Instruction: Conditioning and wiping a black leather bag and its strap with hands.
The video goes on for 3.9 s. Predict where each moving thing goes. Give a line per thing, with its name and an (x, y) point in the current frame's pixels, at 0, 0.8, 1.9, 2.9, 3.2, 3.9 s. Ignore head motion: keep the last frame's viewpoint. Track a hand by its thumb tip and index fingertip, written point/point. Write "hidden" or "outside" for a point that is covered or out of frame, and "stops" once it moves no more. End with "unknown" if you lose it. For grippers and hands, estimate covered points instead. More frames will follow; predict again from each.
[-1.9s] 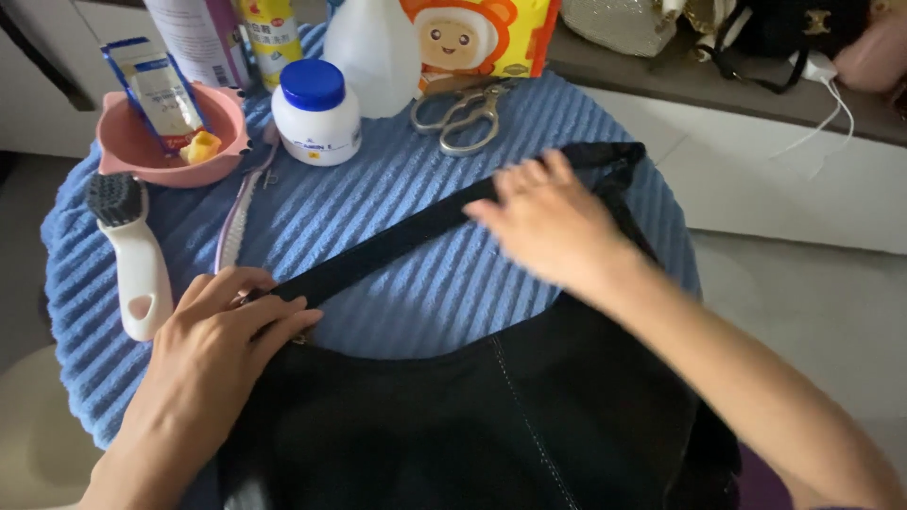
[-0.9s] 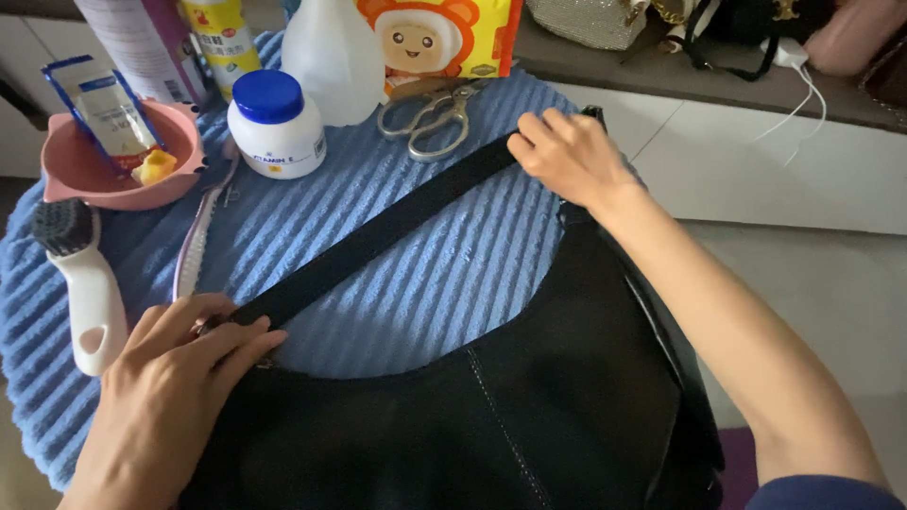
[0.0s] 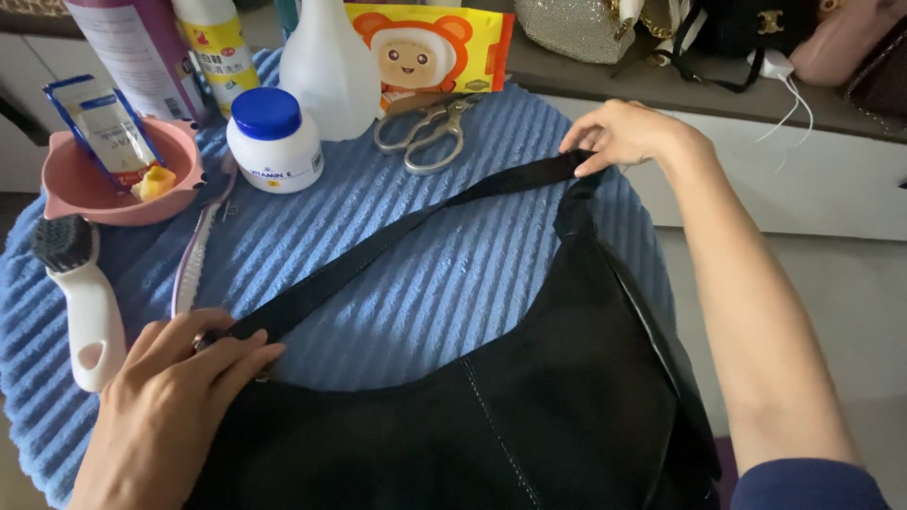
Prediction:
left hand: (228, 379)/(273, 335) (248, 374)/(261, 341) (244, 377)/(261, 343) (229, 387)/(272, 342) (279, 395)/(260, 343) (262, 381)/(260, 346)
right hand: (579, 178)/(564, 154) (581, 87)/(598, 75) (619, 134)/(589, 97) (578, 147)/(582, 96) (323, 342)/(291, 279) (426, 221)/(438, 204)

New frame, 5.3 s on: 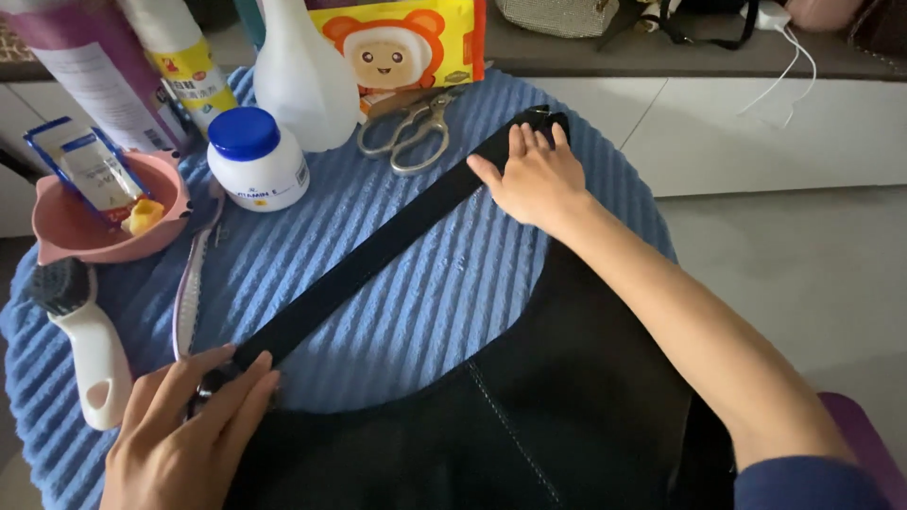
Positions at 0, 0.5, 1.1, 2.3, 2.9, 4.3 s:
black leather shoulder bag: (475, 425) (475, 433) (452, 427) (478, 386) (472, 420) (461, 415)
left hand: (261, 402)/(262, 361) (264, 407)/(266, 362) (257, 425)/(253, 397) (273, 416)/(257, 389) (272, 426)/(267, 389) (267, 426)/(265, 391)
right hand: (466, 160)/(510, 131) (310, 334)/(301, 282) (285, 391)/(243, 364) (322, 384)/(279, 330) (322, 335)/(313, 316) (357, 284)/(348, 274)

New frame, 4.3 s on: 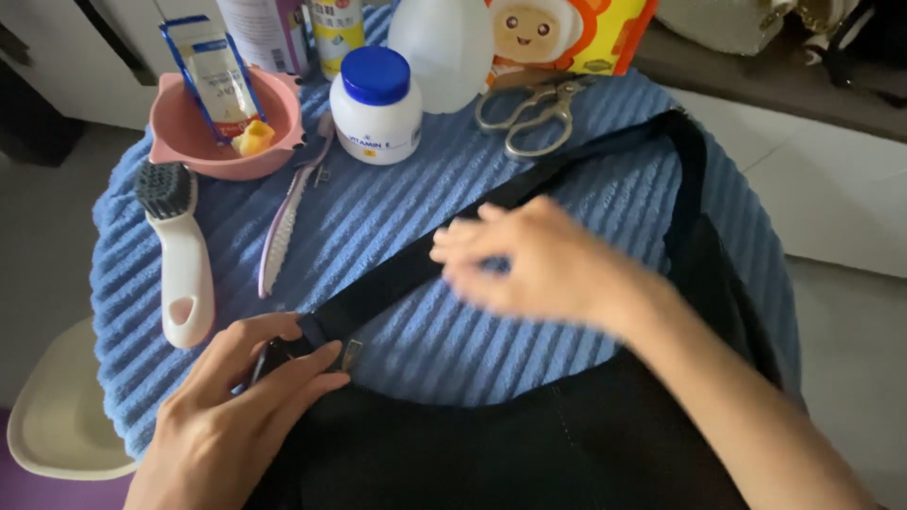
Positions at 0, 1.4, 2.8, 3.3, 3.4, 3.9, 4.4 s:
left hand: (332, 392)/(338, 356) (327, 377)/(329, 350) (318, 344)/(270, 362) (302, 352)/(330, 320) (291, 355)/(336, 317) (314, 333)/(325, 312) (324, 336)/(326, 313)
right hand: (454, 267)/(442, 252) (552, 174)/(594, 230) (366, 363)/(355, 317) (381, 353)/(365, 328) (394, 319)/(380, 301) (383, 366)/(357, 343) (384, 353)/(364, 309)

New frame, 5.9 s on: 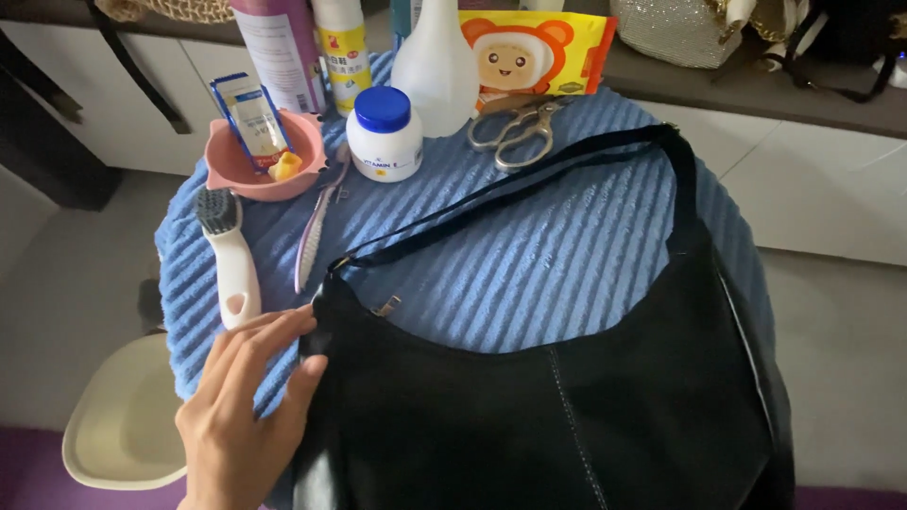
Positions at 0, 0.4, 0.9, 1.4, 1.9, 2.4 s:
left hand: (318, 349)/(309, 323) (323, 353)/(305, 318) (323, 349)/(304, 315) (375, 327)/(353, 264) (408, 332)/(372, 268) (408, 332)/(375, 269)

